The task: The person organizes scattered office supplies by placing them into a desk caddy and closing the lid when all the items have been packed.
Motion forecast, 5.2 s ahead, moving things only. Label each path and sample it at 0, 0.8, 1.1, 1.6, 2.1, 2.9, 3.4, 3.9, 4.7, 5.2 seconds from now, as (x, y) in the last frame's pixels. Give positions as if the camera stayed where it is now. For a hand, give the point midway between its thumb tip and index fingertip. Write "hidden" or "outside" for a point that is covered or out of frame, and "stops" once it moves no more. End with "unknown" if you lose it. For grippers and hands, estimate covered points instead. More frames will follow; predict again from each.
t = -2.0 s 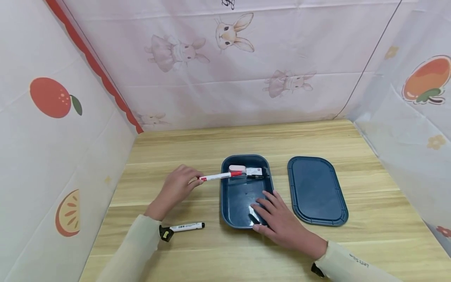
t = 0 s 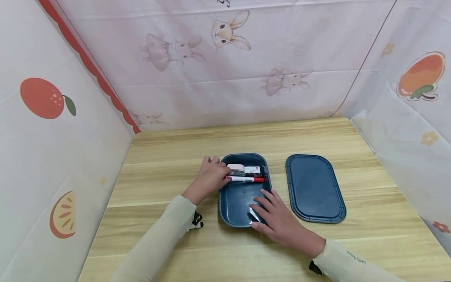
black-capped white marker: (197, 226) (197, 226) (197, 226) (197, 226) (197, 226) (197, 226) (197, 226) (197, 226) (172, 227) (173, 227)

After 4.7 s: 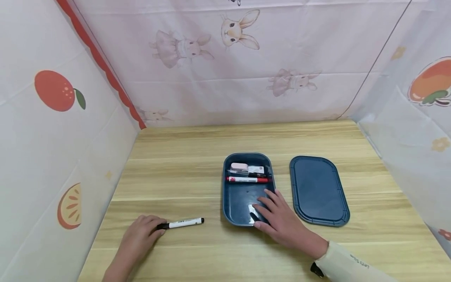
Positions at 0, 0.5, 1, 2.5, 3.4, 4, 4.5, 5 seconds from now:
black-capped white marker: (181, 223) (181, 223) (180, 215) (244, 183) (249, 181) (250, 183) (253, 183) (247, 181)
left hand: (162, 227) (158, 229) (157, 223) (220, 184) (230, 181) (229, 184) (243, 176) (274, 181)
right hand: (251, 214) (251, 214) (251, 213) (251, 209) (251, 208) (250, 209) (257, 200) (279, 179)

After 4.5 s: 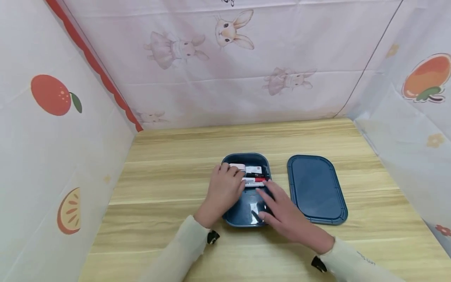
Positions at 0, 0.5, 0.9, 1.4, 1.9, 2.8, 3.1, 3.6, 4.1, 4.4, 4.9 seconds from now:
dark blue plastic lid: (317, 190) (317, 190) (317, 190) (317, 190) (317, 190) (317, 189) (317, 189) (316, 187) (317, 179) (310, 175) (285, 179)
left hand: (241, 177) (271, 181) (293, 180) (302, 183) (304, 190) (307, 202) (306, 202) (303, 199) (305, 196) (299, 193) (272, 200)
right hand: (255, 200) (277, 179) (293, 161) (309, 153) (322, 156) (321, 161) (322, 161) (325, 158) (327, 150) (320, 147) (298, 148)

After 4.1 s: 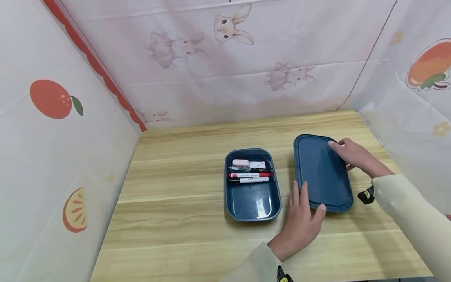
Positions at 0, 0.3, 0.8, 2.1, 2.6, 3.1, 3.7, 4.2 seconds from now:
dark blue plastic lid: (323, 173) (315, 169) (290, 174) (252, 180) (250, 178) (248, 174) (249, 173) (244, 170)
left hand: (311, 191) (305, 188) (278, 196) (245, 214) (241, 213) (262, 208) (270, 203) (265, 197)
right hand: (331, 143) (324, 140) (302, 143) (269, 148) stops

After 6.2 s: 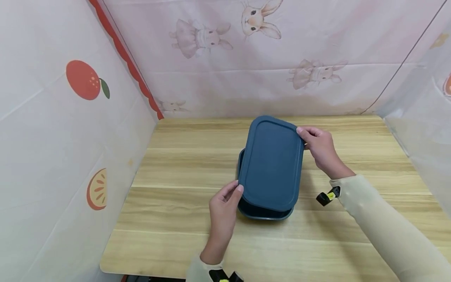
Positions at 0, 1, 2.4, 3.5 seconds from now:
dark blue plastic lid: (272, 164) (267, 179) (264, 182) (264, 182)
left hand: (238, 183) (239, 198) (237, 199) (256, 152)
right hand: (292, 130) (276, 144) (275, 148) (265, 182)

